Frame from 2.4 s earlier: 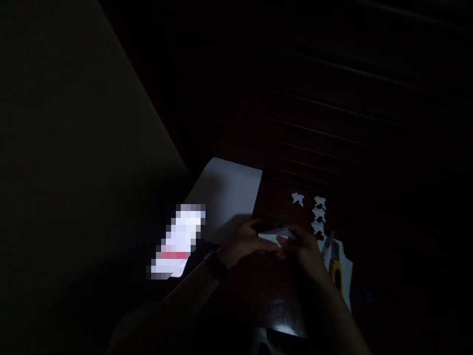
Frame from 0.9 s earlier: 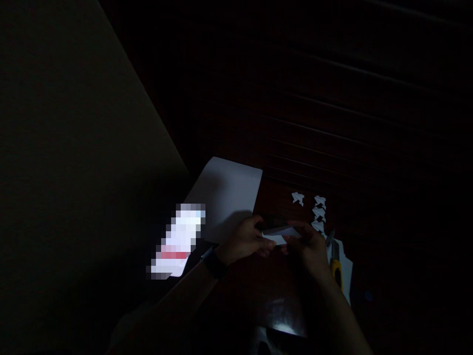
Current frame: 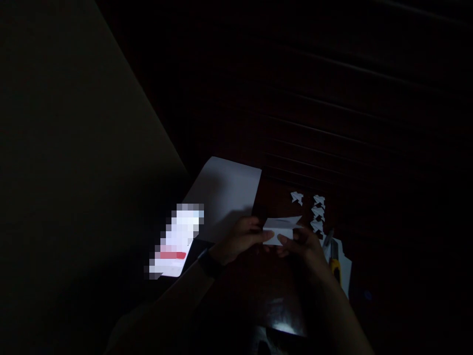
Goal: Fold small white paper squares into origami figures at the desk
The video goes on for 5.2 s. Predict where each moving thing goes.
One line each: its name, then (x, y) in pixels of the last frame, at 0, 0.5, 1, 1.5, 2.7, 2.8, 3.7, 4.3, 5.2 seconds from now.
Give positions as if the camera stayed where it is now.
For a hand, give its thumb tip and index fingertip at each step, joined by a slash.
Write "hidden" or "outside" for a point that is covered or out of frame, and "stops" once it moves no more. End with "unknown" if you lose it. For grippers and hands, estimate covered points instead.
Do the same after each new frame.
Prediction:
small folded white paper: (281, 231) (281, 232) (279, 230) (277, 239) (278, 242) (278, 242) (276, 245) (279, 243) (271, 243)
left hand: (274, 234)/(276, 229) (275, 246)/(276, 235) (270, 236)/(273, 241) (272, 240)/(272, 242) (265, 233)/(273, 231) (266, 232)/(272, 230) (273, 238)/(272, 239) (273, 244)/(274, 241) (268, 233)/(270, 227)
right hand: (283, 237)/(283, 226) (279, 245)/(279, 236) (289, 234)/(287, 232) (284, 238)/(277, 228) (287, 242)/(281, 241) (287, 241)/(281, 240) (282, 240)/(274, 238) (284, 241)/(279, 236) (289, 242)/(281, 239)

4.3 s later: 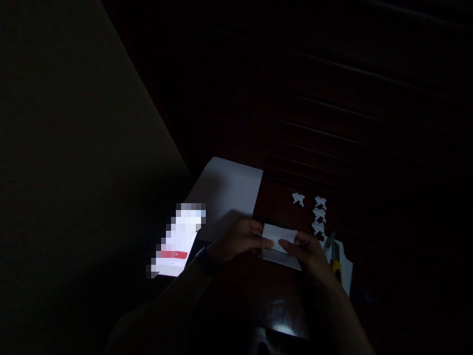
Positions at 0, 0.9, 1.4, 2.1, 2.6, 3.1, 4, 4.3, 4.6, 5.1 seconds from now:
left hand: (274, 246)/(276, 243) (269, 234)/(271, 228) (274, 232)/(273, 228) (276, 232)/(278, 228) (274, 232)/(277, 225) (272, 231)/(276, 226) (275, 237)/(279, 236) (276, 242)/(278, 236) (278, 241)/(277, 240) (279, 243)/(274, 247)
right hand: (285, 242)/(280, 237) (290, 243)/(282, 240) (283, 235)/(280, 229) (285, 237)/(283, 229) (285, 237)/(284, 230) (283, 238)/(283, 227) (285, 237)/(282, 234) (285, 235)/(279, 232) (283, 238)/(277, 233) (288, 236)/(281, 231)

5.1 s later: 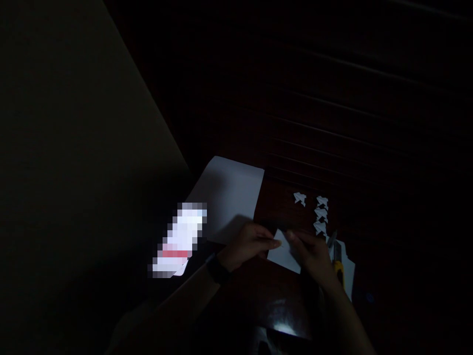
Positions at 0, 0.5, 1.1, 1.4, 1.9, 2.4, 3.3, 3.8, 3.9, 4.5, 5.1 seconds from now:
small folded white paper: (285, 251) (288, 250) (286, 245) (283, 247) (280, 250) (278, 252) (284, 255) (282, 253) (280, 251) (277, 243) (274, 239)
left hand: (281, 243)/(276, 247) (280, 245)/(275, 249) (278, 242)/(277, 247) (279, 243)/(273, 252) (283, 245)/(275, 256) (281, 244)/(274, 256) (279, 250)/(276, 254) (275, 248)/(269, 252) (274, 247)/(268, 251) (271, 238)/(265, 246) (274, 238)/(277, 230)
right hand: (290, 236)/(283, 231) (291, 239)/(287, 233) (290, 240)/(286, 231) (285, 243)/(280, 232) (281, 242)/(277, 237) (282, 240)/(279, 242) (289, 236)/(288, 244) (289, 238)/(290, 245) (290, 238)/(290, 245) (293, 231)/(287, 243) (282, 239)/(277, 230)

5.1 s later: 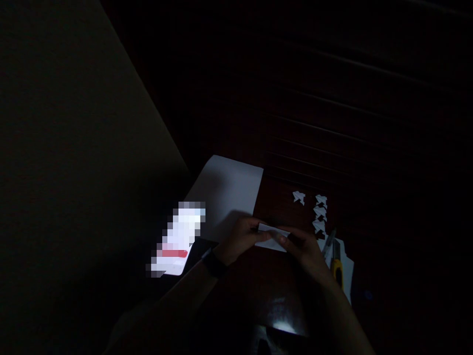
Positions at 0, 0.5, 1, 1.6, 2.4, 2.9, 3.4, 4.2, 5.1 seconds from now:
small folded white paper: (273, 238) (276, 237) (278, 232) (277, 235) (259, 321) outside outside outside outside
left hand: (273, 236)/(276, 229) (270, 233)/(275, 228) (273, 234)/(274, 221) (275, 237)/(273, 229) (265, 318)/(260, 319) outside unknown
right hand: (281, 237)/(276, 229) (288, 235)/(282, 230) (285, 235)/(283, 220) (279, 246)/(279, 228) (276, 304)/(271, 303) outside unknown

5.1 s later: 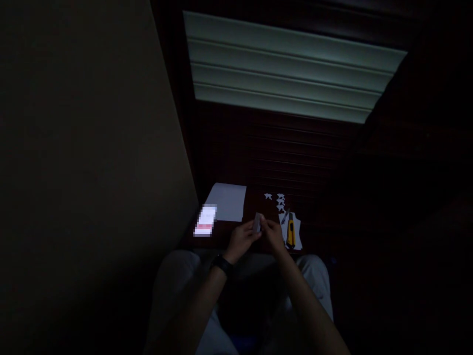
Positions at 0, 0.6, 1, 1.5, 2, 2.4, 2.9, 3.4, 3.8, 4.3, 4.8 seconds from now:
small folded white paper: (257, 223) (252, 221) (253, 222) (252, 227) (248, 229) (253, 233) (260, 237) (262, 234) (265, 238) (265, 236) (265, 227)
left hand: (262, 235)/(261, 221) (245, 221)/(246, 216) (252, 232)/(251, 218) (247, 222)/(249, 220) (245, 219)/(247, 226) (251, 221)/(251, 229) (252, 228)/(252, 229) (251, 223)/(255, 224) (253, 230)/(258, 229) (251, 221)/(254, 217) (260, 230)/(261, 232)
right hand: (263, 218)/(260, 228) (260, 220)/(264, 209) (261, 222)/(262, 217) (262, 225)/(262, 226) unknown

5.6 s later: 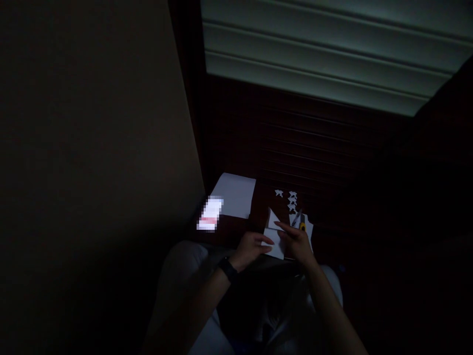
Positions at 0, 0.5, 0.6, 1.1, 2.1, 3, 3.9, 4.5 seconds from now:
small folded white paper: (275, 236) (271, 234) (271, 234) (271, 237) (272, 245) (270, 244) stops
left hand: (275, 249)/(273, 244) (268, 225)/(266, 230) stops

